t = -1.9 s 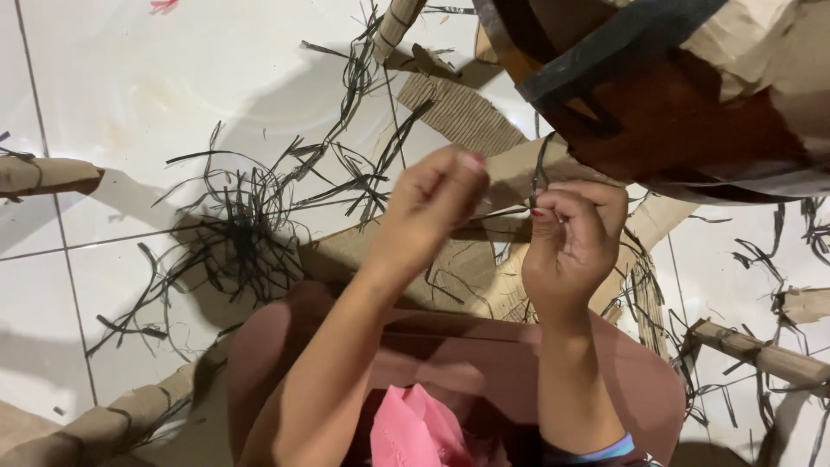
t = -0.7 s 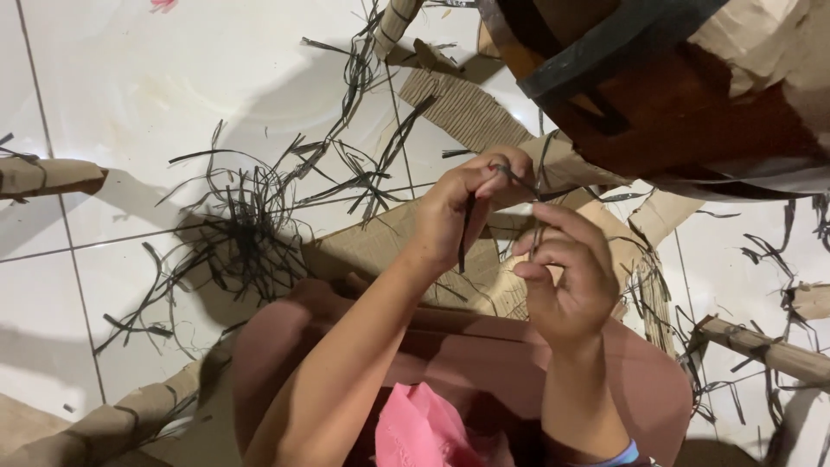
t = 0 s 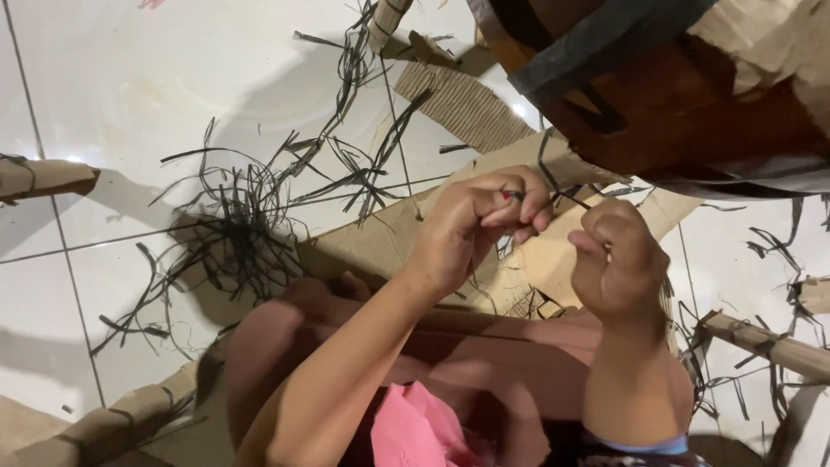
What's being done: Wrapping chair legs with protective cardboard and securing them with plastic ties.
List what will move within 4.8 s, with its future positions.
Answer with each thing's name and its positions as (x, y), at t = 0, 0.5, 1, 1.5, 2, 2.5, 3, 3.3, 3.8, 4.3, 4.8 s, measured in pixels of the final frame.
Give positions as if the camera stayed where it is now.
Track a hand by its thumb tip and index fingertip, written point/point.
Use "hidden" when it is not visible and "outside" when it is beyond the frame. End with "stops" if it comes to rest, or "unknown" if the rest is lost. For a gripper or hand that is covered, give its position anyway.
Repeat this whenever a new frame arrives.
black plastic tie: (551, 189) (535, 183) (539, 186) (542, 182) (537, 175) (535, 175) (554, 184) (563, 196) (564, 189) (558, 186) (550, 182)
left hand: (503, 208)/(484, 223) (502, 208)/(488, 236) (514, 214)/(500, 246) (488, 190)/(477, 212) (426, 158)/(413, 140) (532, 179)/(518, 159) (546, 189)/(555, 183) (560, 192)/(566, 183) (557, 206)/(559, 189) (549, 207)/(547, 201) (547, 246)/(551, 181)
right hand: (572, 220)/(593, 226) (555, 223)/(559, 208) (568, 210)/(535, 227) (597, 187)/(607, 216) (602, 183)/(612, 212) (589, 181)/(601, 213) (606, 186)/(609, 232) (558, 234)/(553, 267) (558, 206)/(585, 185) (556, 200)/(569, 195) (557, 209)/(559, 192)

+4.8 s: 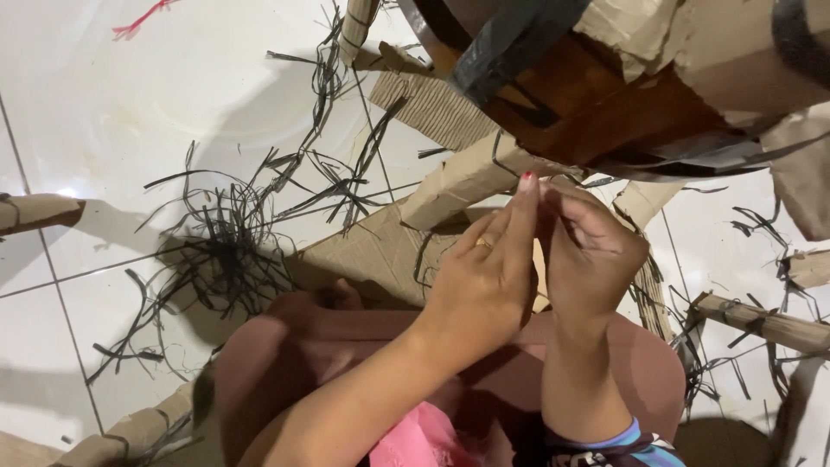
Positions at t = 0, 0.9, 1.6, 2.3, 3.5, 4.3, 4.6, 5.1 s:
black plastic tie: hidden hidden hidden (505, 226) (526, 211) (464, 165) (455, 170) (463, 176)
left hand: (533, 246)/(529, 180) (521, 189)/(524, 184) (495, 170)/(486, 159) (446, 190)/(449, 174) (451, 181)/(456, 132) (460, 166)/(480, 154) (452, 165)/(466, 151) (436, 188)/(443, 189)
right hand: (545, 205)/(546, 189) (542, 201)/(566, 189) (579, 209)/(596, 208) (505, 250)/(494, 232) (531, 190)/(529, 194) (529, 198)/(530, 202) (529, 211)/(539, 203) (523, 222)/(525, 220)

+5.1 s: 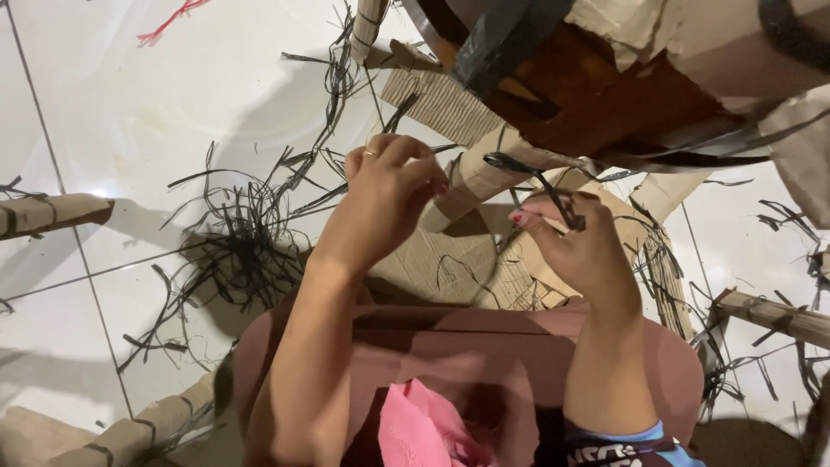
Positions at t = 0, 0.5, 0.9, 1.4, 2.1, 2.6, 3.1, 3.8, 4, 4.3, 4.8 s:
black plastic tie: (459, 175) (491, 220) (494, 228) (496, 215) (493, 207) (477, 200) (473, 203) (469, 192) (473, 196) (483, 192) (487, 192)
left hand: (432, 187)/(438, 188) (468, 214)/(491, 212) (491, 225)/(496, 214) (487, 226)/(492, 215) (495, 218)/(484, 200) (452, 189)/(449, 198) (456, 184)/(468, 202) (411, 149)/(429, 177) (399, 140)/(416, 170) (429, 151)/(443, 184) (477, 210)/(487, 201)
right hand: (521, 219)/(524, 217) (482, 248)/(477, 245) (529, 273)/(529, 289) (504, 244)/(507, 222) (488, 217)/(484, 218) (491, 217)/(483, 228) (485, 226)/(490, 223) (489, 239)/(490, 246) (515, 216)/(515, 228) (513, 202)/(513, 212) (508, 198)/(510, 206)

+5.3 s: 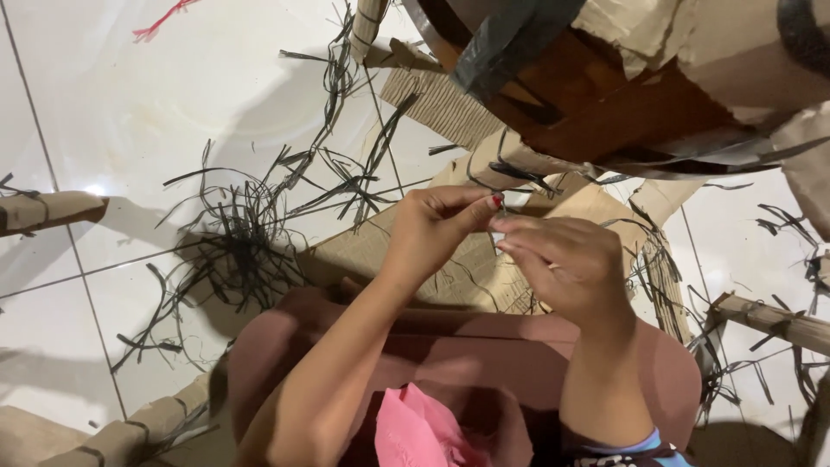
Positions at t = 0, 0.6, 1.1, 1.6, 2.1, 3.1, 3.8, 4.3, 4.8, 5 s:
black plastic tie: (499, 202) (492, 204) (493, 204) (497, 201) (490, 199) (492, 188) (481, 189) stops
black plastic tie: hidden hidden hidden hidden hidden hidden hidden (491, 268) (512, 250) (504, 218)
left hand: (495, 207)/(499, 193) (494, 210)/(494, 194) (497, 217)/(496, 198) (497, 219)/(493, 196) (491, 207)/(489, 193) (453, 178)/(456, 175) (354, 176)/(390, 181) (355, 194)/(379, 207) (353, 194)/(367, 211) (357, 194)/(373, 212)
right hand: (505, 237)/(506, 245) (501, 236)/(497, 227) (499, 201)/(503, 199) (510, 204)/(503, 195) (495, 222)/(492, 204) (538, 194)/(539, 202) (464, 284)/(475, 292) (498, 271)/(497, 268) (501, 237)/(504, 244) (483, 208)/(496, 192)

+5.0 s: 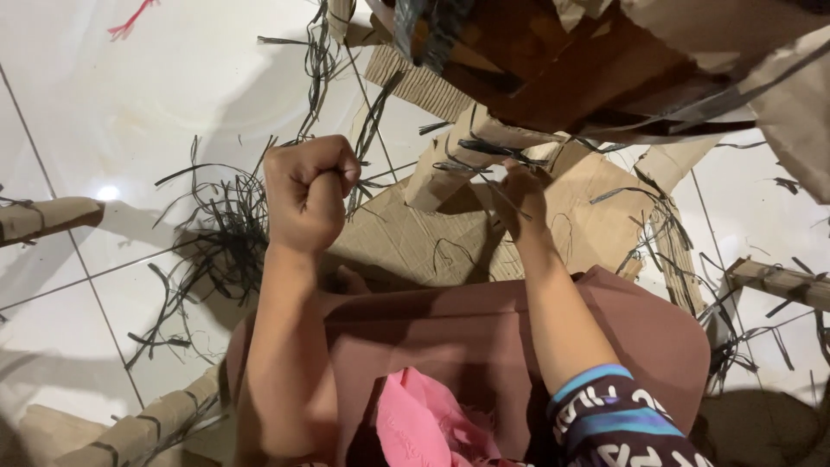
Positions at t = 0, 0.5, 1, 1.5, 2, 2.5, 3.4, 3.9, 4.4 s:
black plastic tie: (502, 195) (513, 172) (515, 166) (415, 160) (425, 182) (449, 215) (434, 211) (442, 189) (441, 186)
left hand: (331, 184)/(347, 201) (355, 174)/(375, 185) (438, 147)/(430, 141) (401, 123)/(415, 127) (400, 191)/(410, 203) (441, 207)/(448, 214) (435, 211)/(448, 208) (440, 177)/(439, 171) (446, 214)/(443, 208)
right hand: (479, 186)/(493, 168) (543, 155)/(540, 156) (513, 152)/(519, 152) (496, 160)/(497, 185) (491, 184)/(488, 188) (467, 229)/(457, 231) (457, 204)/(451, 206) (448, 202)/(440, 198) (456, 217)/(452, 220)

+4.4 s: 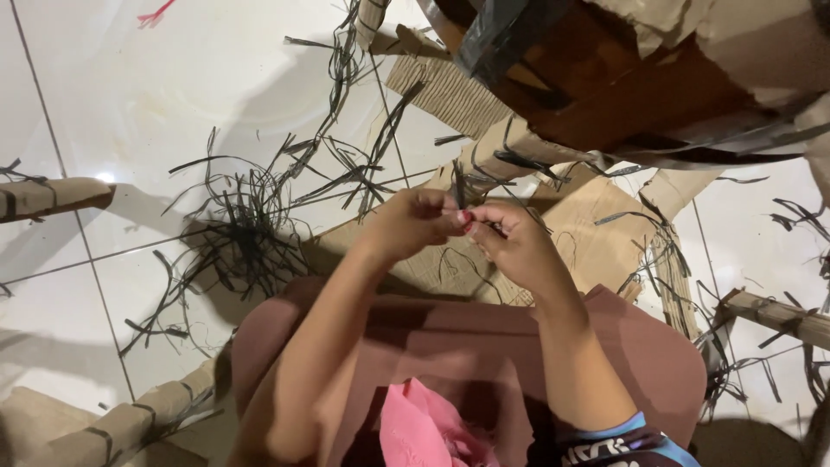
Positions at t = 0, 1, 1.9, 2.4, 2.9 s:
black plastic tie: (459, 195) (447, 198) (463, 207) (485, 205) (476, 218)
left hand: (462, 222)/(459, 216) (407, 162)/(413, 176) (481, 206)/(478, 203) (479, 204)/(479, 199) (473, 207)/(476, 206)
right hand: (472, 226)/(467, 228) (492, 208)/(492, 208) (503, 209)/(507, 213) (493, 230)/(491, 220) (495, 207)/(492, 199)

